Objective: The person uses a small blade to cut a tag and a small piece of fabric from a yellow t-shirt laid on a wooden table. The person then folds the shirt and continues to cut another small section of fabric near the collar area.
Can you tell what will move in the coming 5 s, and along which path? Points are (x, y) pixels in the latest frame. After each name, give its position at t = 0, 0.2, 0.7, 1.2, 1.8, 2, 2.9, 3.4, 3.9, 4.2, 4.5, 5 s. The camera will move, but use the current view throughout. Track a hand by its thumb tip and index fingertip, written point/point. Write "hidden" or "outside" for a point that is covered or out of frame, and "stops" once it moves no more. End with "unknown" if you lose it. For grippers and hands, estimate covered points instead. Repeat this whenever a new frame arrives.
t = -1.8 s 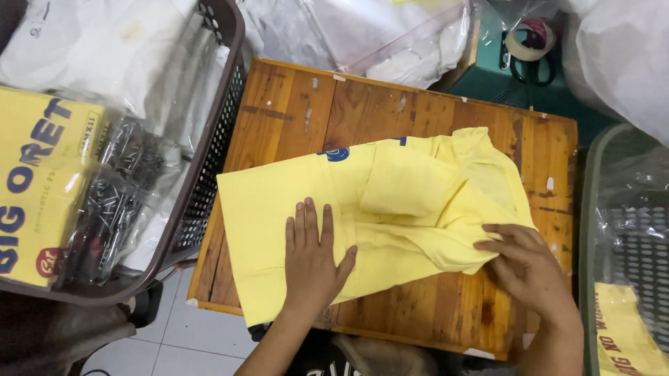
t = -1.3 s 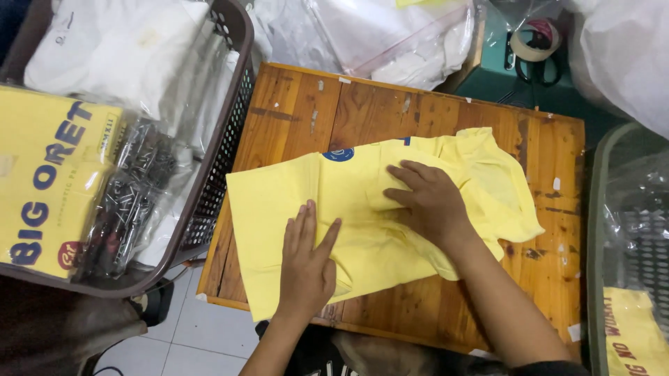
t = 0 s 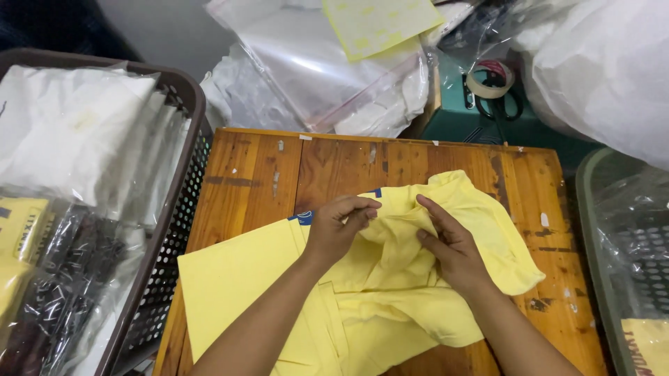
small black thread snips: (468, 92) (468, 92) (468, 92) (468, 92) (464, 130) (525, 167) (443, 248) (442, 243) (451, 256) (450, 252) (451, 261) (457, 256)
left hand: (374, 211)/(378, 205) (382, 222)/(386, 219) (384, 221)/(382, 217) (388, 228)/(385, 233) (381, 224)/(380, 225) (379, 226)/(378, 225) (405, 243)/(399, 244) (405, 235)/(399, 251) (399, 243)/(403, 250) (404, 260)/(410, 261) (417, 272)/(422, 269) (423, 267)/(434, 263)
right hand: (423, 233)/(420, 198) (424, 235)/(413, 211) (411, 236)/(419, 224) (470, 118)/(475, 104) (488, 132)/(492, 134) (539, 183)/(544, 194) (418, 246)/(417, 244) (419, 241)/(416, 241) (427, 249)/(422, 248) (427, 249)/(421, 248) (421, 252)/(418, 248) (426, 247)/(434, 227)

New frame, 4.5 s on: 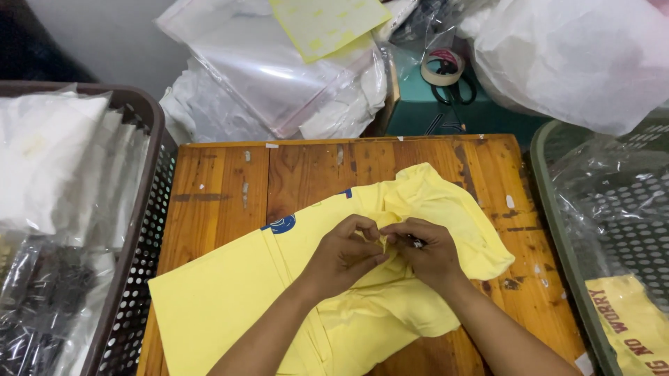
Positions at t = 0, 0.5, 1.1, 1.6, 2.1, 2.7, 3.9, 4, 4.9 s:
yellow t-shirt: (331, 279) (330, 273) (327, 268) (327, 265) (326, 264) (326, 262) (327, 268) stops
small black thread snips: (414, 242) (421, 237) (394, 227) (394, 228) (389, 227) (400, 224) (410, 245) (409, 251) (425, 237)
left hand: (382, 257)/(386, 254) (384, 251)/(394, 246) (378, 245)/(380, 241) (377, 242)/(383, 245) (379, 243)/(387, 245) (379, 245)/(386, 245) (389, 241)/(376, 242) (377, 229)/(376, 231) (377, 239)/(381, 235)
right hand: (387, 238)/(383, 234) (392, 233)/(398, 213) (399, 230)/(394, 214) (402, 229)/(395, 217) (399, 230)/(391, 218) (406, 229)/(398, 214) (394, 238)/(393, 225) (388, 243)/(389, 231) (406, 227)/(400, 231)

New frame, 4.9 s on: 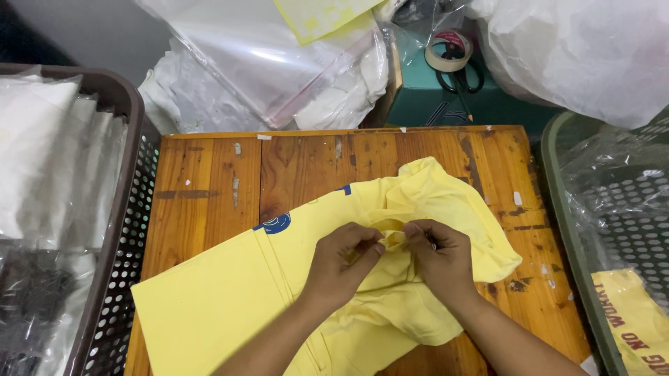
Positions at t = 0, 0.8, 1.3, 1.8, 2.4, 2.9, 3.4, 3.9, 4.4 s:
small black thread snips: (432, 243) (425, 254) (422, 274) (418, 282) (427, 271) (410, 279) (430, 261) (424, 262) (409, 250)
left hand: (380, 246)/(384, 241) (388, 264)/(384, 259) (371, 239)/(372, 234) (360, 232)/(361, 224) (371, 239)/(374, 223) (383, 248)/(384, 233) (376, 245)/(385, 233) (386, 256)/(391, 245) (368, 241)/(374, 242)
right hand: (411, 230)/(404, 234) (405, 236)/(400, 238) (395, 248)/(400, 222) (400, 253)/(393, 261) (401, 249)/(395, 245) (397, 246)/(396, 247) (405, 237)/(399, 238) (398, 240)/(393, 244) (428, 236)/(406, 252)

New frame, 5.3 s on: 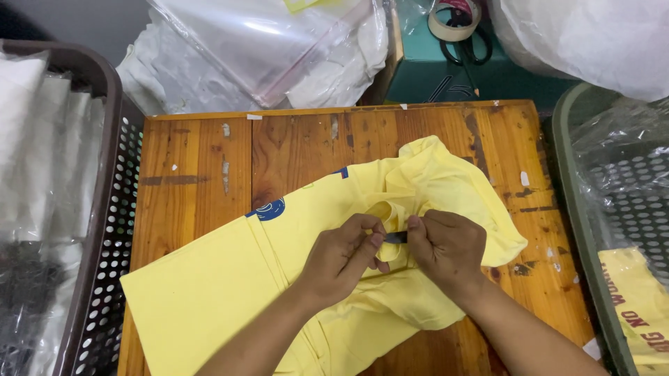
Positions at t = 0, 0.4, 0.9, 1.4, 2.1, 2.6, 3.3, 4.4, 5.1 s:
small black thread snips: (398, 237) (399, 236) (420, 238) (421, 240) (427, 224) (415, 243) (423, 236) (417, 231) (420, 221)
left hand: (378, 238)/(385, 242) (377, 236)/(385, 240) (374, 235)/(374, 230) (379, 235)/(376, 231) (380, 240)/(377, 237) (326, 206)/(317, 189) (379, 241)/(377, 237) (378, 242)/(372, 222) (373, 228)/(370, 225)
right hand: (415, 213)/(429, 254) (416, 211)/(431, 253) (384, 237)/(395, 236) (387, 232)/(389, 227) (397, 217)/(391, 220) (389, 231)/(388, 238) (395, 224)/(387, 235) (386, 234)/(386, 229) (433, 205)/(403, 228)

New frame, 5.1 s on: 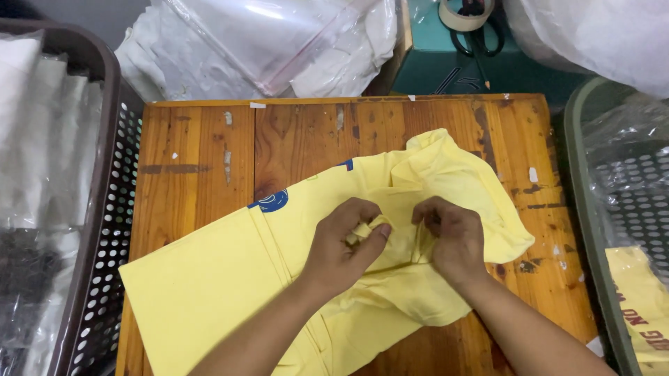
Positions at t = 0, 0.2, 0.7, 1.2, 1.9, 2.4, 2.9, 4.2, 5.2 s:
small black thread snips: (431, 219) (415, 223) (404, 232) (403, 232) (404, 232) (403, 233) (402, 237) (398, 238) (396, 239)
left hand: (384, 227)/(381, 223) (390, 228)/(391, 226) (394, 236)/(395, 230) (397, 237)/(399, 229) (396, 241)/(396, 239) (395, 246)/(393, 244) stops
right hand: (445, 203)/(412, 226) (430, 206)/(422, 240) (419, 212)/(423, 247) (420, 212)/(424, 248) (423, 209)/(431, 248) (419, 206)/(435, 245) (417, 209)/(435, 245) stops

